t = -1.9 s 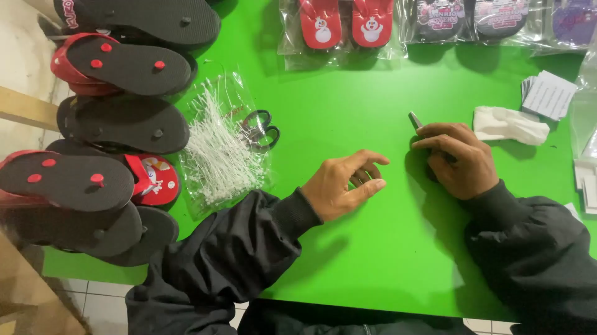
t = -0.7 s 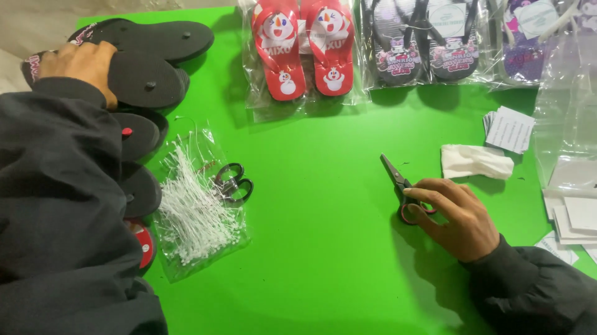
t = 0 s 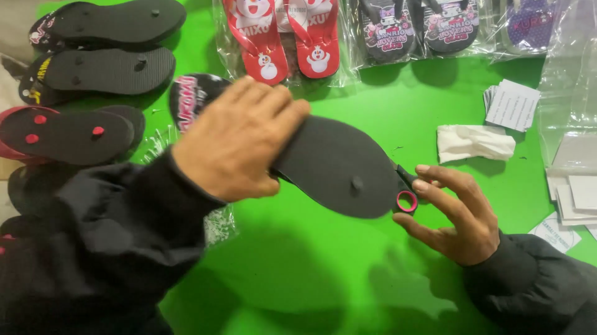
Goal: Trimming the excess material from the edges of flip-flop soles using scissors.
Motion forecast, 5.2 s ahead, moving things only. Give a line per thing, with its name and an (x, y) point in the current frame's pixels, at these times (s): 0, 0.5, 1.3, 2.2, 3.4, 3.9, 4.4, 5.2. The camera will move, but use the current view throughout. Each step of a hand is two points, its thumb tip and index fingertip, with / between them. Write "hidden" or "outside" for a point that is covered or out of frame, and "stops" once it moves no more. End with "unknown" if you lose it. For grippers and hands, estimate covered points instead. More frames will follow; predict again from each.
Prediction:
black Kuromi flip-flop: (233, 121) (282, 140) (292, 164) (326, 173) (325, 173) (325, 173) (325, 173) (321, 165)
black Kuromi flip-flop: (303, 156) (438, 190) (435, 131) (435, 131) (410, 107) (404, 128) (432, 129) (432, 129)
scissors with black and pink handles: (407, 184) (407, 184) (407, 184) (408, 186) (408, 185) (416, 212) (447, 228) (469, 217)
left hand: (277, 179)/(305, 112) (280, 172)/(310, 105) (291, 213)/(328, 156) (363, 193)/(376, 181) (402, 170)/(367, 124) (350, 172)/(350, 158) (361, 229)/(381, 171) (352, 214)/(358, 175)
right hand: (399, 217)/(419, 184) (492, 220)/(489, 186) (504, 138)/(554, 111) (424, 207)/(409, 176) (418, 205)/(411, 174) (436, 239)/(408, 200) (465, 249)/(432, 222) (492, 251)/(464, 206)

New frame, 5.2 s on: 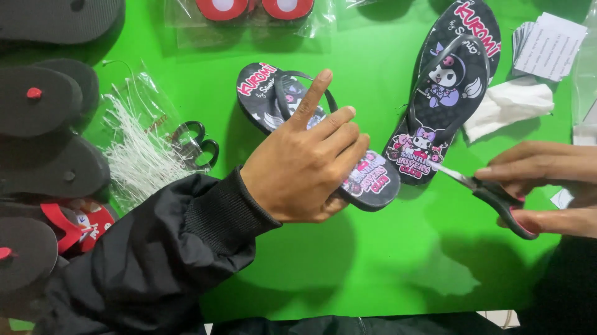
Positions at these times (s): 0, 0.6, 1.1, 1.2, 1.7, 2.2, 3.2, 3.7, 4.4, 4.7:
black Kuromi flip-flop: (312, 132) (325, 120) (342, 121) (356, 104) (339, 108) (302, 79) (309, 80) (310, 85) (310, 90) (313, 94)
scissors with black and pink handles: (485, 190) (421, 165) (457, 159) (486, 144) (448, 181) (394, 173) (393, 177) (393, 178) (395, 187) (393, 187)
left hand: (349, 187)/(356, 142) (380, 151)/(376, 149) (395, 128)/(388, 132) (409, 135)/(376, 117) (394, 164)/(374, 122) (346, 147)/(338, 106) (351, 154)/(340, 109) (353, 161)/(342, 114) (354, 173)/(347, 128) (355, 176)/(346, 133)
right hand: (503, 223)/(477, 174) (404, 181)/(430, 146) (429, 179)/(477, 141) (447, 168)/(503, 132) (423, 198)/(451, 163) (391, 191)/(403, 162) (391, 203)/(399, 170) (399, 202)/(401, 172) (393, 211)/(399, 179) (386, 213)/(397, 178)

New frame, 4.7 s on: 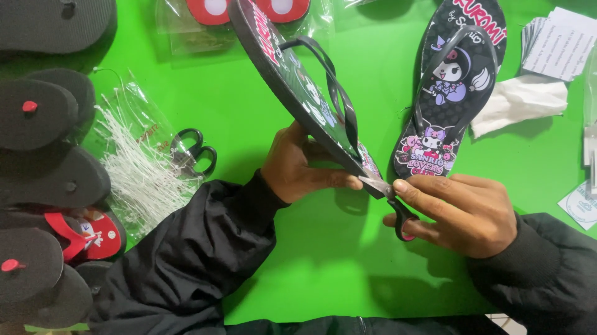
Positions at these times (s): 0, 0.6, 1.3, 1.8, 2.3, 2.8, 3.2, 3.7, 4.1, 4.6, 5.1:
black Kuromi flip-flop: (310, 102) (312, 104) (318, 112) (308, 107) (289, 91) (298, 88) (302, 90) (307, 96) (321, 105) (327, 110) (335, 116)
left hand: (355, 187)/(345, 141) (358, 184)/(352, 145) (364, 192)/(360, 162) (360, 180)/(352, 126) (336, 168)/(339, 107) (344, 163)/(339, 110) (349, 168)/(341, 114) (351, 183)/(335, 132) (363, 192)/(344, 142) (364, 197)/(352, 143) (368, 206)/(359, 153)
right hand: (387, 223)/(399, 188) (397, 213)/(400, 185) (389, 218)/(396, 186) (393, 216)/(397, 183) (395, 214)/(400, 184) (399, 218)/(401, 186) (396, 213)/(399, 184) (393, 222)/(398, 188) (392, 224)/(399, 189) (388, 227)/(398, 190) (391, 229)/(399, 191)

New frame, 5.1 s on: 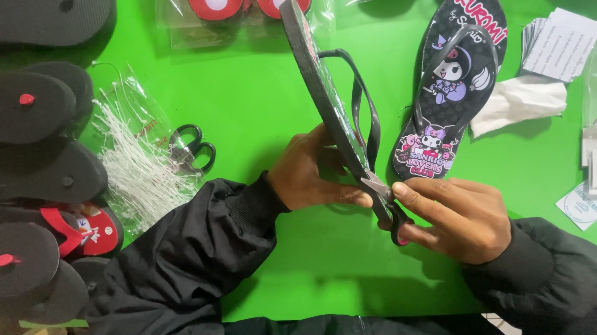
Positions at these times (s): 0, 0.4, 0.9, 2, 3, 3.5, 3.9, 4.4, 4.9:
black Kuromi flip-flop: (334, 114) (327, 113) (340, 112) (320, 124) (346, 124) (352, 136) (351, 138) (346, 140) (348, 145)
scissors with black and pink handles: (392, 202) (395, 197) (392, 202) (394, 201) (400, 204) (403, 210) (403, 209) (400, 207) (397, 207)
left hand: (366, 204)/(358, 150) (364, 196)/(351, 122) (368, 203)/(348, 139) (367, 206)/(371, 147) (374, 201)/(333, 96) (382, 211)/(332, 108) (384, 212)/(333, 116) (369, 202)/(276, 57) (371, 204)/(293, 77)
right hand: (390, 227)/(398, 189) (401, 218)/(404, 186) (383, 223)/(397, 189) (404, 220)/(402, 193) (392, 230)/(411, 192) (406, 236)/(415, 197) (403, 235)/(415, 197) (395, 235)/(410, 196) (392, 237)/(410, 196)

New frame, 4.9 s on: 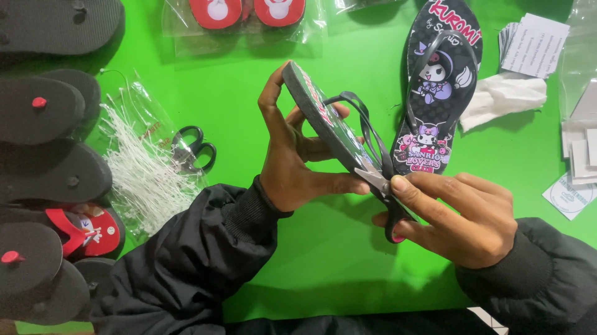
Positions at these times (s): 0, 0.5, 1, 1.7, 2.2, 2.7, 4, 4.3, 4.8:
black Kuromi flip-flop: (340, 135) (344, 141) (340, 137) (346, 141) (349, 143) (324, 129) (326, 133) (325, 136) (328, 141)
scissors with black and pink handles: (389, 195) (392, 200) (390, 196) (392, 198) (395, 207) (379, 196) (373, 200) stops
left hand: (363, 190)/(288, 74) (366, 194)/(295, 73) (364, 190)/(292, 75) (369, 193)/(300, 74) (372, 207)/(300, 75) (356, 194)/(266, 54) (362, 197)/(269, 56) (361, 199)/(269, 62) (362, 203)/(269, 75)
right hand: (386, 225)/(400, 184) (383, 227)/(400, 184) (390, 228)/(400, 186) (389, 229)/(399, 186) (395, 235)/(406, 191) (382, 223)/(382, 175) (365, 235)/(382, 179) (366, 232)/(383, 183) (373, 224)/(383, 188)

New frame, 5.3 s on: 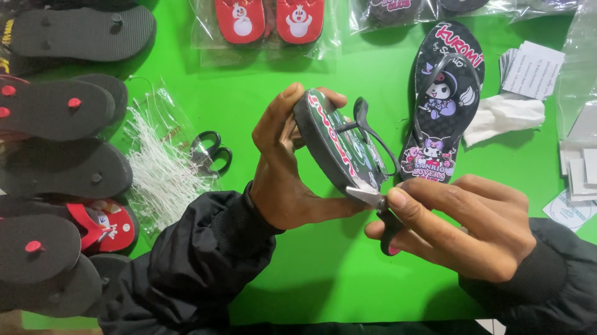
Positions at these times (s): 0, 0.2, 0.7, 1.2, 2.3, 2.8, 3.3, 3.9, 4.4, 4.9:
left hand: (372, 201)/(296, 93) (373, 205)/(301, 101) (371, 195)/(295, 117) (374, 193)/(305, 126) (371, 184)/(316, 144) (372, 181)/(316, 144) (364, 172)/(321, 151) (358, 164)/(325, 157) (358, 163)/(329, 158) (343, 145)/(335, 157)
right hand: (371, 233)/(396, 195) (374, 240)/(397, 197) (380, 230)/(395, 198) (379, 229)/(393, 197) (364, 236)/(391, 200) (368, 233)/(394, 200) (370, 240)/(392, 201) (366, 241)/(392, 199) (367, 248)/(393, 201) (369, 255)/(393, 202)

